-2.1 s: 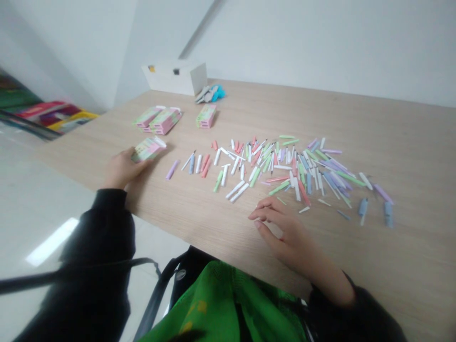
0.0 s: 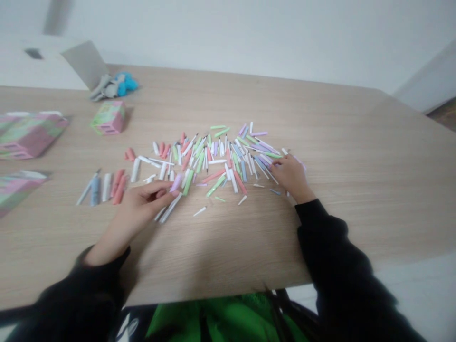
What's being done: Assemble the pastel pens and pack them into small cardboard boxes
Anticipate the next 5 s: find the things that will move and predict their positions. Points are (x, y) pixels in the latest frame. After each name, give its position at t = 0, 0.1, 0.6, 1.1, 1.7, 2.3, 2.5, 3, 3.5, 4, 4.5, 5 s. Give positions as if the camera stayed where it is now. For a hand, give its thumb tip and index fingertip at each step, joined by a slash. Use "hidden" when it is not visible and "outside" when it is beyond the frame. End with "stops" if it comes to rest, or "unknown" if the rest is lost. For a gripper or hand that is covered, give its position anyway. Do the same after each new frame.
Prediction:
purple pen barrel: (176, 183) (170, 180) (178, 183) (158, 178) (173, 197) (152, 189) (154, 189) (152, 190) (155, 190) (158, 192) (164, 197) (161, 196)
thin white pen plunger: (200, 212) (200, 212) (200, 212) (200, 211) (205, 193) (177, 194) (179, 196) (176, 196) (179, 197) (181, 200) (184, 205) (185, 204)
small white pen clicker part: (259, 186) (259, 186) (259, 186) hidden hidden hidden hidden (238, 191) hidden hidden hidden (212, 193)
left hand: (180, 192)/(174, 196) (178, 191)/(172, 197) (184, 196)/(182, 197) (169, 189)/(170, 182) (194, 200)/(194, 201) (173, 186)/(165, 201) (175, 187)/(165, 203) (176, 186)/(167, 201) (177, 188)/(167, 203) (182, 191)/(170, 205) (185, 194)/(173, 208) (187, 193)/(172, 207)
right hand: (273, 165)/(272, 165) (272, 165)/(271, 164) (235, 198)/(228, 198) (205, 210)/(201, 210) (207, 195)/(212, 185) (217, 200)/(210, 206) (215, 202)/(210, 209) (232, 195)/(224, 196) (218, 194)/(215, 198) (198, 199)/(197, 200) (207, 204)/(199, 209) (200, 195)/(203, 188)

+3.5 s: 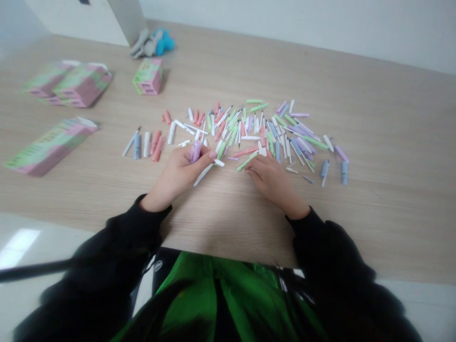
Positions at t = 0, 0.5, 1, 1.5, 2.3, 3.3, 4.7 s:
purple pen barrel: (196, 152) (198, 154) (203, 160) (201, 158) (210, 163) (220, 173) (209, 162)
thin white pen plunger: (219, 162) (221, 165) (223, 171) (225, 170) (230, 164) (235, 174) (229, 182)
left hand: (216, 154)/(205, 167) (222, 157)/(207, 169) (223, 161)/(209, 173) (226, 160)/(209, 172) (236, 171)/(231, 177) (237, 182)/(223, 198) (234, 179)/(220, 189)
right hand: (248, 170)/(245, 174) (236, 169)/(233, 169) (241, 176)/(233, 180) (240, 165)/(240, 159) (229, 172)/(235, 169) (239, 167)/(242, 164) (225, 190)/(219, 175)

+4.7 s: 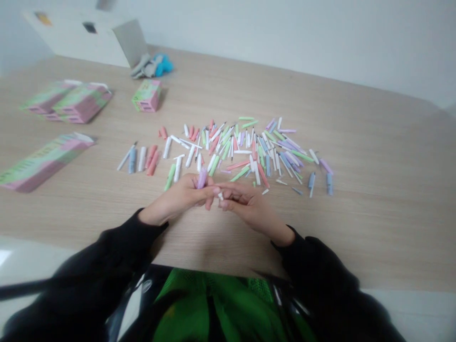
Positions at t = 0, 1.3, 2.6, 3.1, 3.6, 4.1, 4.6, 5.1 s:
purple pen barrel: (202, 178) hidden (225, 200) stops
thin white pen plunger: (221, 197) (287, 170) (288, 166) (284, 168) (289, 164) (283, 169) hidden hidden
white upper pen barrel: (257, 174) hidden (262, 165) (253, 174) (265, 172) (277, 182) (269, 172) (266, 167)
left hand: (226, 192)/(213, 202) (266, 173)/(255, 178) (261, 166)/(261, 154) (247, 166)/(256, 173) (259, 182)/(264, 165) (271, 191)/(275, 191) (266, 181)/(276, 174) (265, 174)/(269, 175)
right hand: (218, 204)/(212, 189) (291, 167)/(292, 156) (293, 164)/(296, 161) (288, 167)/(292, 163) (293, 163)/(297, 160) (282, 167)/(280, 164) (276, 173)/(270, 158) (287, 171)/(283, 166)

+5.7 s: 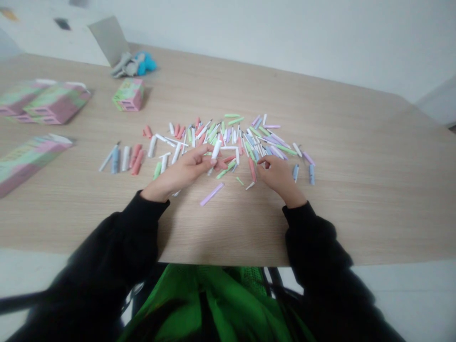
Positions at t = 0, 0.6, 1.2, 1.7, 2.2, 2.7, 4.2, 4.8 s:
white upper pen barrel: (217, 149) (216, 149) (217, 151) (225, 157) (228, 161) (227, 160) (196, 170) (146, 162)
white pen refill with dark tip: hidden hidden hidden (273, 126) (259, 133) (242, 139) hidden (124, 126)
left hand: (223, 161)/(222, 162) (220, 161)/(222, 160) (222, 162)/(221, 162) (226, 168)/(232, 166) (229, 171)/(233, 173) (229, 172)/(235, 172) (214, 148)/(202, 168) (120, 108)/(127, 136)
right hand: (259, 166)/(256, 166) (270, 153)/(268, 156) (263, 154)/(265, 156) (265, 136)/(264, 144) (241, 142)/(243, 147) (229, 151)/(232, 154) (319, 160)/(315, 157) (264, 157)/(262, 156)

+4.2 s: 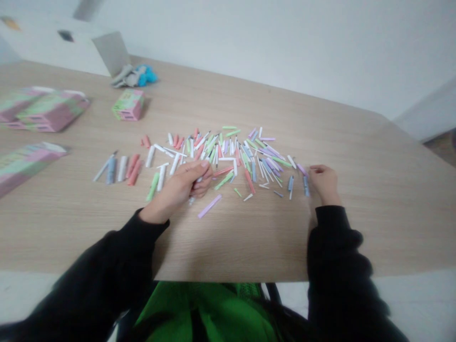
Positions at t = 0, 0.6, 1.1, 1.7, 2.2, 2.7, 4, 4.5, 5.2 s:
white upper pen barrel: (197, 183) (147, 175) (146, 180) (171, 177) (171, 177) hidden hidden hidden hidden
white pen refill with dark tip: hidden (128, 140) (135, 144) (171, 154) (173, 155) (177, 156) (208, 176) (212, 184) (215, 177)
left hand: (215, 162)/(203, 181) (125, 122)/(130, 150) (135, 124)/(139, 157) (174, 145)/(170, 169) (178, 144)/(172, 171) (180, 149)/(174, 173) (212, 176)/(198, 195) (218, 183)/(203, 201) (217, 182)/(201, 199)
right hand: (313, 173)/(309, 170) (262, 170)/(260, 168) (245, 178)/(238, 175) (248, 178)/(244, 177) (231, 181)/(229, 183) (232, 180)/(229, 183) (233, 164)/(228, 155) (228, 168)/(227, 164) (245, 163)/(245, 156)

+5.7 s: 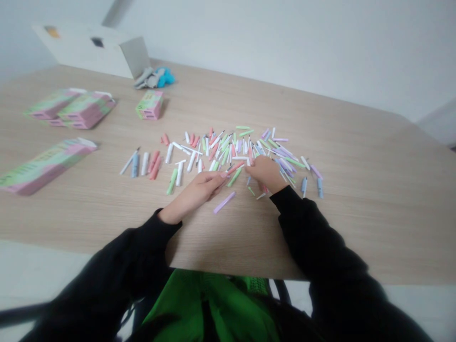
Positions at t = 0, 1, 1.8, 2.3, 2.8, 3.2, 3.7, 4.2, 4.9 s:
white upper pen barrel: hidden hidden (228, 187) (228, 190) (227, 191) (226, 187) (227, 185) (216, 194) (220, 189)
white tapered lower pen barrel: (249, 163) (257, 158) (244, 170) (250, 169) (253, 173) (251, 173) (250, 174) (244, 176) (245, 175)
left hand: (230, 174)/(215, 190) (235, 181)/(219, 196) (238, 191)/(240, 196) (238, 193)/(239, 200) (234, 186)/(239, 199) (234, 180)/(230, 195) (237, 183)/(230, 192) (234, 179)/(231, 193) (233, 179)/(229, 183)
right hand: (247, 166)/(251, 169) (250, 161)/(247, 170) (236, 176)/(234, 182) (242, 177)/(240, 180) (244, 180)/(241, 178) (241, 178)/(240, 179) (238, 180)/(238, 181) stops

